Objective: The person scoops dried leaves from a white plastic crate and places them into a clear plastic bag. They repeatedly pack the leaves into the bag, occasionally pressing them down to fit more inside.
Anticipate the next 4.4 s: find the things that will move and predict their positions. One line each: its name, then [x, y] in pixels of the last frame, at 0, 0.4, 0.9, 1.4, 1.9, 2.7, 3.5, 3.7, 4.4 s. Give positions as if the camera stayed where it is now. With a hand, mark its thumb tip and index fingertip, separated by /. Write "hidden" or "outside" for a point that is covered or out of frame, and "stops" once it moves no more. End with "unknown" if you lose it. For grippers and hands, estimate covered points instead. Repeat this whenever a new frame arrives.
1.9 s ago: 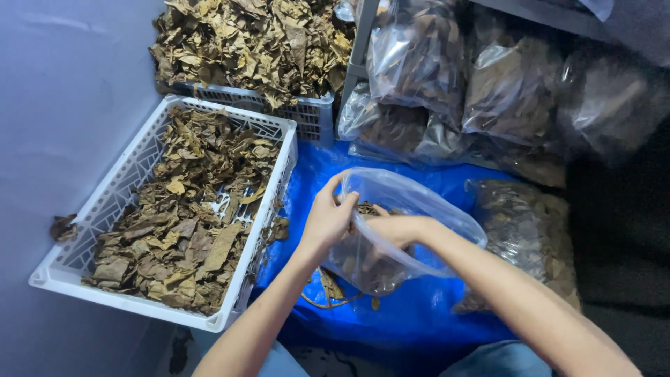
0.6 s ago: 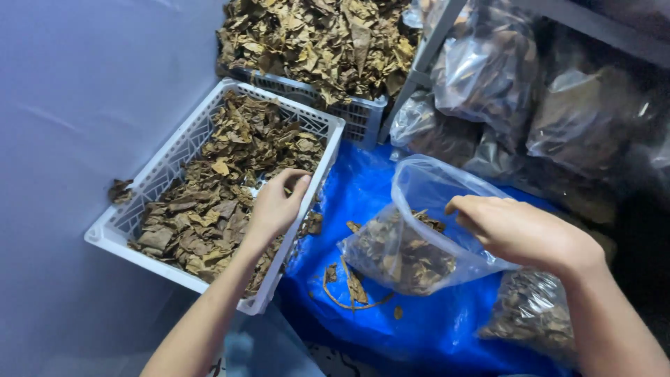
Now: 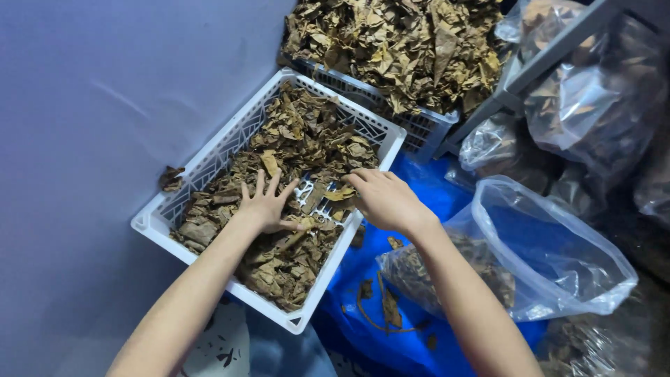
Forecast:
handful of dried leaves: hidden hidden [339, 155] [376, 156] [418, 244] [423, 274] [418, 287] [422, 298] [418, 295]
left hand: [302, 228]/[296, 183] [281, 223]/[294, 188] [290, 225]/[294, 189] [292, 200]/[298, 179] [401, 213]/[402, 203] [409, 251]/[421, 253] [399, 243]/[413, 251] [394, 244]/[397, 271] [409, 261]/[427, 258]
right hand: [354, 202]/[354, 186] [347, 190]/[335, 151] [340, 163]/[335, 150] [380, 179]/[359, 143] [416, 257]/[410, 227] [435, 274]/[429, 248] [441, 307]/[425, 276] [461, 320]/[438, 278] [425, 284]/[424, 250]

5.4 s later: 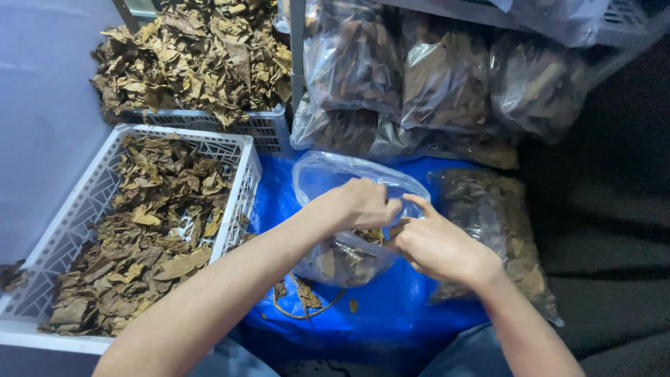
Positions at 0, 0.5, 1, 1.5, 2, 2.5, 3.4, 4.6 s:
open clear plastic bag of leaves: [351, 225] [355, 239] [342, 257] [344, 253] [349, 235] [353, 240] [350, 243] [357, 225]
left hand: [402, 205]/[379, 212] [372, 249]/[372, 230] [379, 256]/[359, 225] [383, 264]/[368, 240] [384, 250]/[373, 224] [312, 215]/[299, 197] [292, 214]/[309, 210] [241, 208]/[245, 200]
right hand: [404, 254]/[406, 254] [393, 287]/[382, 281] [395, 250]/[402, 240] [400, 233]/[389, 242] [410, 211]/[400, 201] [416, 223]/[413, 198] [341, 276]/[325, 245] [314, 256]/[313, 242]

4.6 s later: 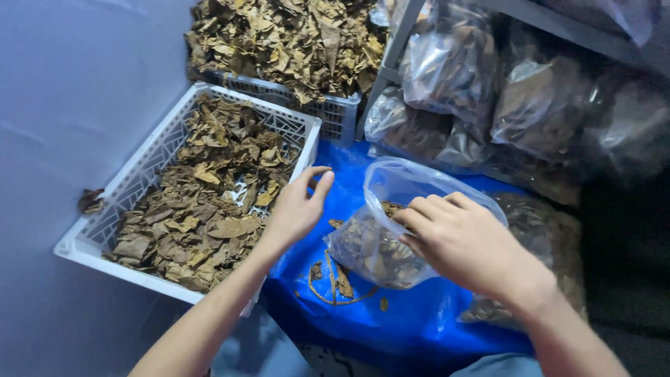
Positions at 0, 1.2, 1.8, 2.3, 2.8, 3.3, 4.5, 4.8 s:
handful of dried leaves: hidden hidden [239, 186] [268, 181] [323, 215] [331, 223] [328, 242] [335, 243]
left hand: [328, 179]/[325, 172] [214, 249]/[185, 209] [212, 246]/[192, 205] [210, 187]/[220, 176] [292, 193]/[324, 183] [320, 204]/[333, 197] [318, 223]/[330, 211] [295, 222]/[315, 212]
right hand: [405, 240]/[406, 227] [233, 215]/[201, 203] [252, 184]/[227, 180] [285, 195]/[256, 179] [343, 230]/[317, 204] [337, 234]/[325, 209] [308, 234]/[298, 229] [321, 229]/[313, 237]

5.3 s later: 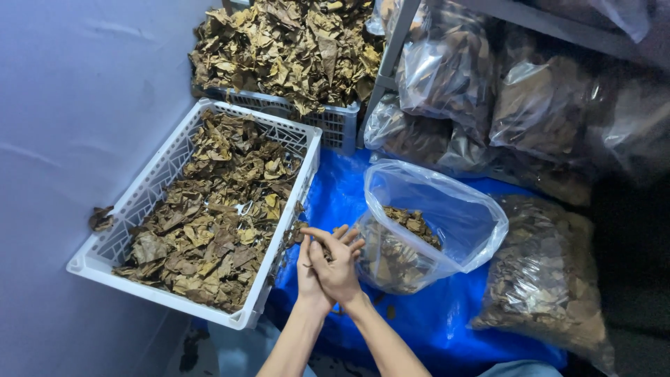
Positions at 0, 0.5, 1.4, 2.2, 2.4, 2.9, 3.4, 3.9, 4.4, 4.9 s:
left hand: [312, 230]/[340, 223] [295, 233]/[326, 221] [431, 184]/[406, 207] [440, 257]/[445, 242] [409, 256]/[450, 259] [415, 276]/[430, 251] [404, 263]/[420, 254] [430, 260]/[423, 260] [379, 204]/[353, 168] [366, 202]/[376, 189]
right hand: [316, 241]/[305, 232] [305, 260]/[298, 241] [464, 189]/[494, 160] [491, 215]/[486, 199] [490, 219]/[486, 202] [463, 245]/[456, 235] [473, 235]/[460, 237] [480, 225]/[469, 224] [513, 224]/[506, 196] [385, 255]/[373, 241]

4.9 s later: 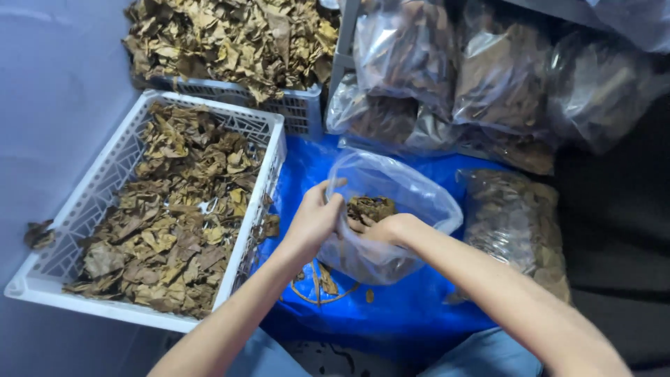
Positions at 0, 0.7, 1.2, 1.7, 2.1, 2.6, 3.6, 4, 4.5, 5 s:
handful of dried leaves: hidden hidden hidden hidden hidden [206, 196] [267, 222] [294, 242] [289, 246] [293, 252]
left hand: [336, 204]/[346, 188] [343, 195]/[332, 187] [197, 229]/[185, 213] [196, 274]/[179, 236] [197, 273]/[183, 237] [197, 273]/[185, 238] [231, 201]/[240, 186] [289, 230]/[302, 214] [286, 223]/[297, 213] [280, 229]/[284, 250]
right hand: [363, 252]/[350, 238] [377, 235]/[365, 229] [296, 216]/[281, 195] [229, 230]/[196, 186] [225, 218]/[204, 185] [214, 196]/[197, 185] [276, 214]/[264, 205] [300, 236]/[284, 234] [292, 258]/[283, 224] [290, 263]/[272, 232]

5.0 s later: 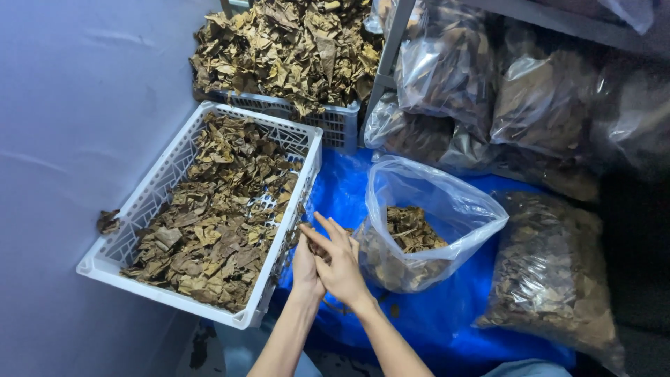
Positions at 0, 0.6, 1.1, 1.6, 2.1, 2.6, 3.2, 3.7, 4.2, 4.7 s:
open clear plastic bag of leaves: [423, 224] [423, 224] [410, 224] [419, 229] [418, 230] [426, 228] [415, 229] [418, 231] [384, 224] [384, 224]
handful of dried leaves: [318, 249] [390, 188] hidden hidden hidden hidden hidden hidden hidden hidden
left hand: [307, 227]/[310, 246] [411, 180]/[409, 191] [441, 233]/[431, 211] [426, 245]/[420, 217] [433, 248]/[421, 222] [418, 210]/[408, 183] [371, 221]/[380, 216] [388, 218]/[380, 209] [229, 221]/[217, 206] [226, 250]/[207, 227]
right hand: [315, 260]/[300, 228] [476, 185]/[492, 172] [480, 208]/[474, 197] [483, 213]/[471, 212] [494, 210]/[476, 205] [485, 210]/[490, 179] [415, 257]/[389, 236] [405, 268]/[403, 253] [329, 214]/[311, 185] [213, 217]/[215, 180]

